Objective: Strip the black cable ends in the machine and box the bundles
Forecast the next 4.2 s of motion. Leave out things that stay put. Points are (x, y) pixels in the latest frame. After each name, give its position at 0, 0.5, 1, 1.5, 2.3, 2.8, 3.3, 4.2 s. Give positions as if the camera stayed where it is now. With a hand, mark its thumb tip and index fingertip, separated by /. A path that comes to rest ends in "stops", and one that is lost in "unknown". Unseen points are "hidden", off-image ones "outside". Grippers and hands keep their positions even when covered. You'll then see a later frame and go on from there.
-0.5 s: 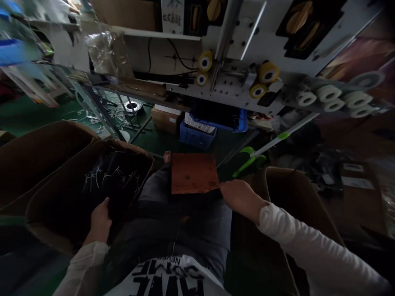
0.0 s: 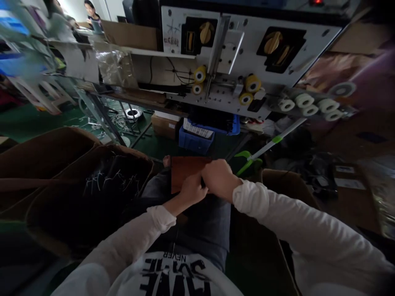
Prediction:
black cable bundle: (176, 204) (180, 146) (189, 119) (199, 112) (146, 128) (140, 152) (150, 215) (168, 185)
left hand: (207, 184)/(209, 180) (189, 124)/(190, 129) (193, 62)/(195, 66) (202, 59)/(206, 66) (148, 102)/(151, 107) (119, 127)/(119, 130) (108, 212)/(101, 214) (183, 177)/(183, 182)
right hand: (205, 181)/(207, 184) (169, 171)/(179, 149) (179, 165)/(178, 163) (186, 169)/(187, 170) (197, 171)/(197, 169) (206, 174)/(205, 167) (212, 194)/(207, 198) (182, 176)/(176, 150)

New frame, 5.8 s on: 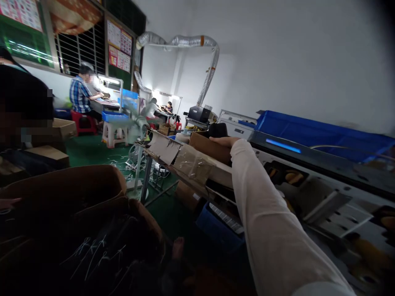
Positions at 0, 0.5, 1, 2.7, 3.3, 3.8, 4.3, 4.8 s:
white twist tie: hidden hidden (297, 159) outside outside outside outside outside

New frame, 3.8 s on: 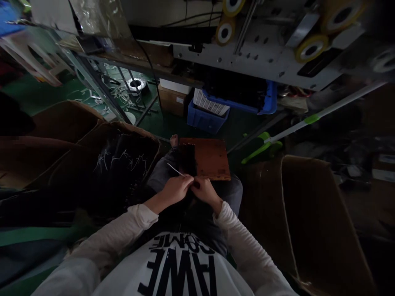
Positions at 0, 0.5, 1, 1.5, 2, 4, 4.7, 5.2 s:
black cable bundle: (188, 183) (189, 183) (190, 183) (192, 183) (189, 180) (145, 190) (117, 178) (98, 171)
white twist tie: (177, 171) (201, 177) (206, 188) (199, 184) (194, 178) (147, 179) hidden hidden
left hand: (189, 184)/(195, 181) (192, 184)/(193, 186) (193, 183)/(191, 184) (179, 180)/(180, 180) (194, 182)/(194, 180) (154, 208)/(157, 195) unknown
right hand: (191, 185)/(190, 186) (194, 184)/(196, 185) (196, 185)/(197, 189) (203, 183)/(204, 186) (195, 183)/(194, 183) (135, 160)/(136, 165) (122, 100)/(132, 97) (213, 95)/(206, 94)

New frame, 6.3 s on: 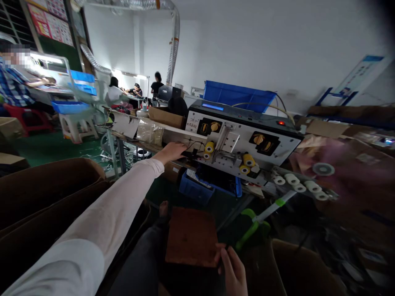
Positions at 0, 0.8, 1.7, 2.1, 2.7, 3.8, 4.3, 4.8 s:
black cable bundle: (181, 152) (194, 269) (180, 236) (179, 238) (169, 224) (184, 237) (186, 235) (189, 233)
single black cable: (222, 253) (236, 263) (195, 246) (192, 224) (236, 227) hidden hidden hidden
left hand: (183, 156)/(184, 151) (229, 269)/(222, 276) (191, 226)/(189, 240) (192, 232)/(194, 239) (175, 207)/(179, 222) (199, 230)/(199, 226) (200, 234)/(199, 227) (205, 226)/(201, 230)
right hand: (221, 252)/(216, 247) (232, 266)/(229, 263) (199, 236)/(195, 234) (201, 213)/(198, 214) (243, 225)/(240, 226) (191, 225)/(187, 220) (191, 227)/(190, 224) (200, 204)/(198, 205)

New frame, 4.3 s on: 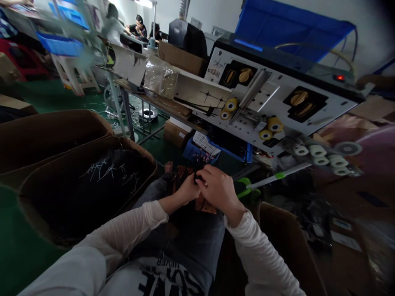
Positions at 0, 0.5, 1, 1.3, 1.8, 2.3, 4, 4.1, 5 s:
black cable bundle: (193, 186) (197, 184) (237, 130) (240, 121) (254, 132) (229, 124) (155, 228) (158, 228) (185, 200)
left hand: (206, 187)/(205, 181) (213, 180)/(207, 184) (269, 106)/(265, 116) (289, 76)/(285, 89) (315, 106)/(304, 112) (257, 101)/(253, 107) unknown
right hand: (199, 180)/(198, 177) (212, 161)/(210, 161) (196, 164)/(201, 156) (192, 176)/(192, 176) (200, 178)/(199, 182) (205, 179)/(202, 181) (204, 211)/(203, 216) (202, 209)/(202, 214) (208, 192)/(219, 180)

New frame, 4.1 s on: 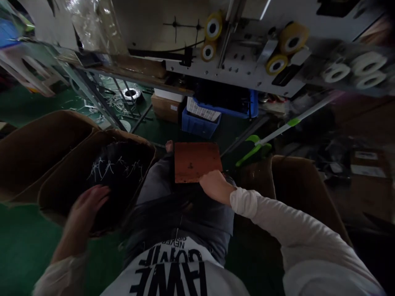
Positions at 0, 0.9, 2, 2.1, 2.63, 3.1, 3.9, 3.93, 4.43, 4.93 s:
black cable bundle: (164, 214) (184, 182) (179, 177) (177, 176) (171, 169) (169, 170) (177, 179) (177, 179) (181, 120) (228, 84)
left hand: (104, 190)/(110, 186) (199, 180)/(196, 182) (195, 174)/(192, 175) (191, 177)/(189, 172) (184, 163)/(180, 171) (181, 158)/(180, 166) (184, 178)/(188, 183) (185, 178)/(188, 183) (212, 72)/(209, 86) unknown
right hand: (206, 185)/(207, 189) (207, 167)/(218, 149) (201, 182)/(202, 175) (201, 183)/(207, 175) (206, 189)/(208, 179) (223, 173)/(225, 160) (192, 159)/(193, 139) (193, 159)/(194, 137) (156, 170)/(163, 156) (184, 156)/(184, 154)

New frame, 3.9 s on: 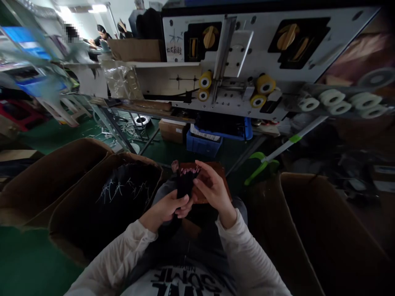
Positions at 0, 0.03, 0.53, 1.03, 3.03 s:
black cable bundle: (183, 199) (183, 199) (184, 147) (222, 115) (146, 239)
left hand: (189, 198)/(193, 203) (190, 198)/(193, 203) (205, 116)/(204, 124) unknown
right hand: (196, 180)/(195, 162) (196, 180)/(196, 161) (164, 191)/(170, 177) (189, 176)/(189, 174) (214, 214)/(214, 217)

